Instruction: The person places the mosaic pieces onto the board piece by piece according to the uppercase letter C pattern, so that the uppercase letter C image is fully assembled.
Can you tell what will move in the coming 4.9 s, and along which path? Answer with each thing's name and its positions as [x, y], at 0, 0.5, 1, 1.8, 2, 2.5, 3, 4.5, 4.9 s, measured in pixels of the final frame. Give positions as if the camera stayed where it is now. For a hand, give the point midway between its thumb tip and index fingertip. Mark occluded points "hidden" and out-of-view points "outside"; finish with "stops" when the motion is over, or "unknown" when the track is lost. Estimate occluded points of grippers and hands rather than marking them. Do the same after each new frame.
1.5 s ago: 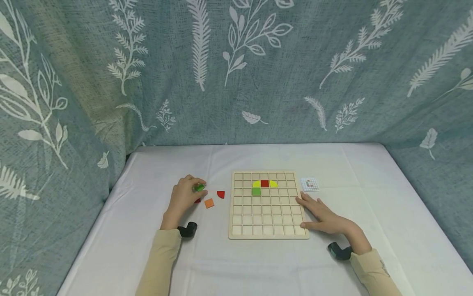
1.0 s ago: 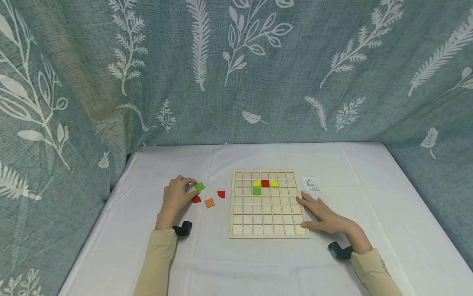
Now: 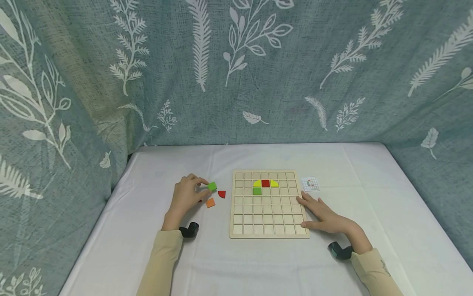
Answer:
green square tile: [212, 187] [226, 190] [241, 197] [254, 200] [255, 200] stops
left hand: [202, 187] [215, 190] [229, 196] [242, 199] [244, 198] [247, 198] [241, 199] [202, 199] [192, 199]

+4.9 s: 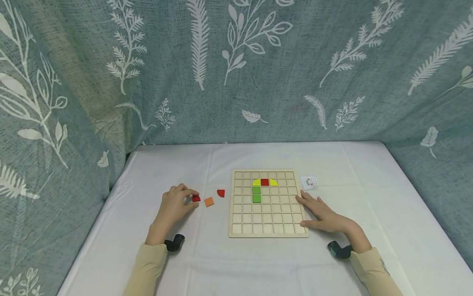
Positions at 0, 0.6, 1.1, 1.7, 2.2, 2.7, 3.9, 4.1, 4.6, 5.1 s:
red quarter-circle tile: [196, 198] [192, 199] [191, 200] [194, 201] [203, 200] [214, 202] [238, 205] [243, 205] [251, 205] [253, 207]
left hand: [191, 198] [183, 198] [182, 199] [187, 201] [196, 200] [207, 202] [230, 206] [234, 206] [242, 205] [243, 202]

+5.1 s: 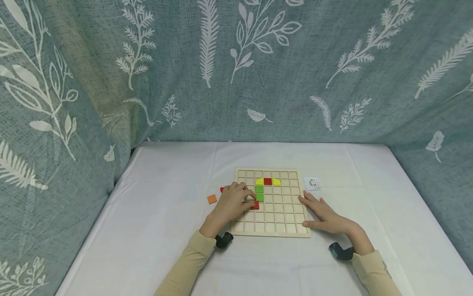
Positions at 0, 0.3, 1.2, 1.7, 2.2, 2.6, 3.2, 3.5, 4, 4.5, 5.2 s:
orange square tile: [212, 199] [212, 199] [212, 199] [212, 199] [212, 199] [212, 199] [212, 199] [212, 199] [213, 198] [215, 199] [231, 199]
left hand: [246, 200] [246, 201] [251, 205] [250, 206] [251, 206] [249, 204] [230, 195] [216, 195] [202, 198] [205, 199] [220, 199]

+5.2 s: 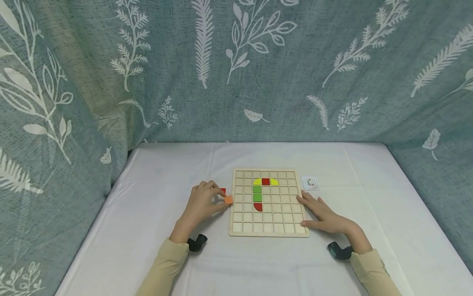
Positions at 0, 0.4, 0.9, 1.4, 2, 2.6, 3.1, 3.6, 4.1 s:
orange square tile: [228, 200] [241, 202] [253, 204] [265, 206] stops
left hand: [218, 200] [230, 202] [241, 204] [253, 205] [256, 206] [252, 205] [239, 197] [223, 194] [215, 190]

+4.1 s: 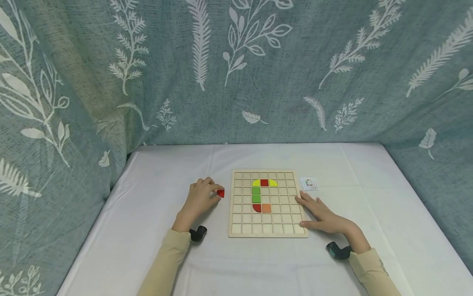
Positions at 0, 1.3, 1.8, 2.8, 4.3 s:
red quarter-circle tile: [221, 193] [227, 194] [236, 195] [257, 202] [273, 208]
left hand: [213, 192] [220, 193] [228, 195] [247, 200] [260, 205]

